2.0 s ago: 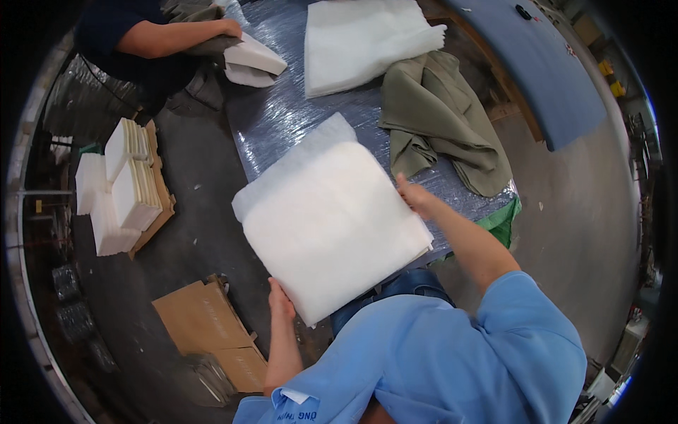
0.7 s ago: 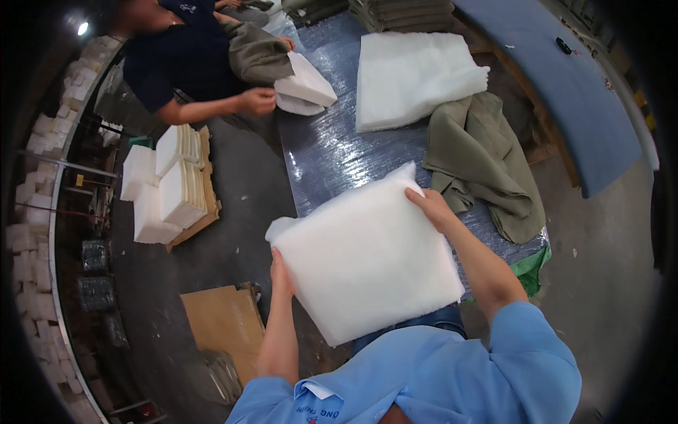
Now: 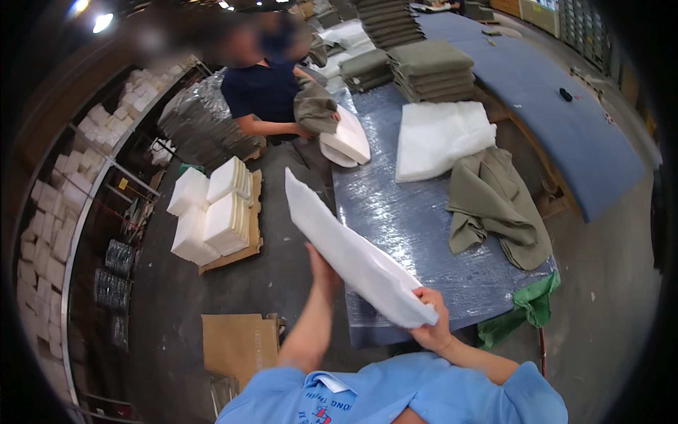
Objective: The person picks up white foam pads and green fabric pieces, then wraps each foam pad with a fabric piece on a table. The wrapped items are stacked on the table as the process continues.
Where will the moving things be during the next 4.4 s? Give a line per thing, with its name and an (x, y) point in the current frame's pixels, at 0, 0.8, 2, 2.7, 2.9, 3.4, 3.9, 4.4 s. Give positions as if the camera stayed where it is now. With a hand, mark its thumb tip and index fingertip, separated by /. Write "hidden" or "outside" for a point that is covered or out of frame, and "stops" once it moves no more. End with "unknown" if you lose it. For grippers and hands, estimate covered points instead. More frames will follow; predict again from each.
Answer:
white foam pad with fiber batting wrap: (358, 258) (348, 281) (351, 288) (350, 289) (349, 285) (344, 284) (349, 282) (349, 281)
left hand: (308, 240)/(327, 227) (337, 280)/(332, 271) (330, 265)/(295, 251) (309, 267)/(293, 265) (329, 276)/(298, 270) (351, 295)/(325, 270) (356, 298)/(320, 273) (293, 252)/(279, 239)
right hand: (399, 324)/(420, 299) (351, 272)/(346, 256) (345, 259)/(341, 266) (327, 252)/(325, 256) (330, 249)/(326, 255) (331, 264)/(343, 275) (343, 278)/(350, 280) (344, 285)/(355, 284)

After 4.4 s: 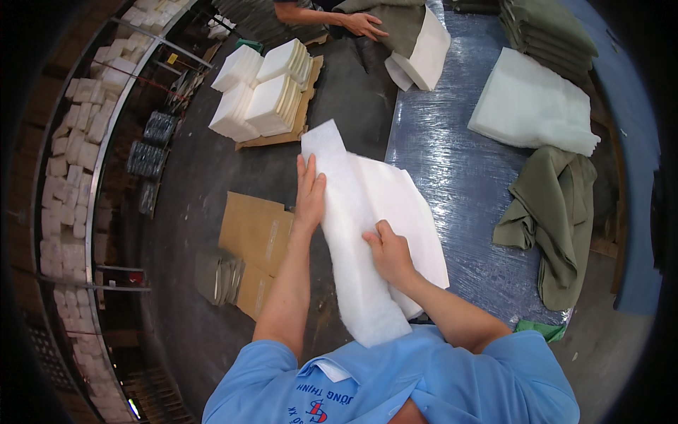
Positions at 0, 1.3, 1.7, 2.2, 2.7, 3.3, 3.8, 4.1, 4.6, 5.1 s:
left hand: (323, 175)/(312, 153) (338, 184)/(315, 162) (343, 188)/(318, 159) (359, 207)/(330, 176) (354, 211)/(331, 175) (348, 219)/(330, 185) (359, 218)/(339, 183) (359, 217)/(337, 180) (363, 215)/(343, 178) (349, 222)/(327, 187)
right hand: (366, 234)/(379, 237) (344, 157)/(357, 157) (351, 179)/(359, 202) (361, 186)/(373, 195) (337, 162)/(348, 166) (347, 168)/(351, 184) (368, 174)/(374, 176) (415, 181)/(415, 179) (332, 151)/(346, 156) (411, 193)/(413, 192)

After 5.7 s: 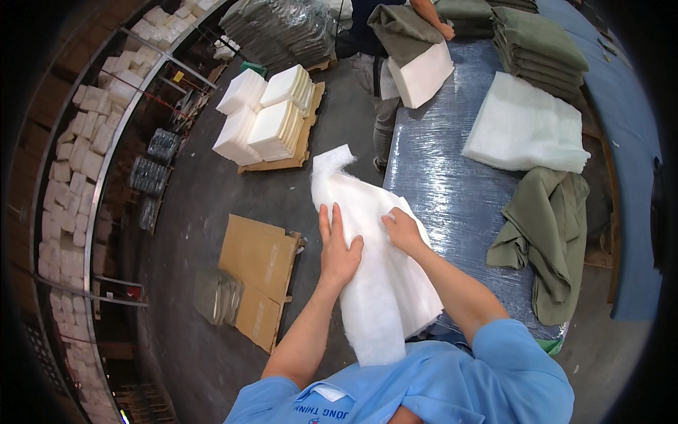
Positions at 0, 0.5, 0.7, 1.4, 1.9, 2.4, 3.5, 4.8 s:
white foam pad with fiber batting wrap: (376, 257) (375, 255) (369, 258) (374, 261) (369, 266) (368, 264) (376, 267) (377, 273)
left hand: (358, 238)/(333, 205) (343, 242)/(320, 222) (362, 277)/(330, 242) (367, 267)/(335, 232) (367, 299)/(339, 264) (366, 300)/(336, 268) (380, 317)/(366, 288) unknown
right hand: (383, 211)/(388, 220) (368, 249)/(380, 257) (375, 247)/(383, 254) (386, 238)/(389, 241) (372, 283)/(381, 287) (366, 271)/(368, 264) (399, 287)/(405, 287) (391, 344)/(395, 337)

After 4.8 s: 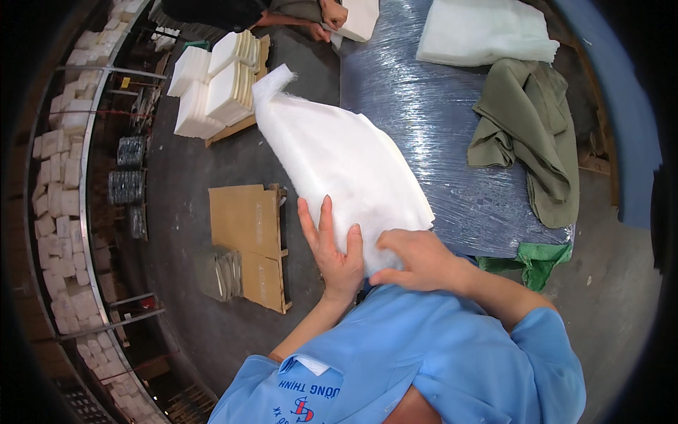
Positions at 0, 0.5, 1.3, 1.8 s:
right hand: (379, 262)/(383, 253) (404, 195)/(404, 192) (379, 185)/(384, 184) (378, 163)/(388, 171)

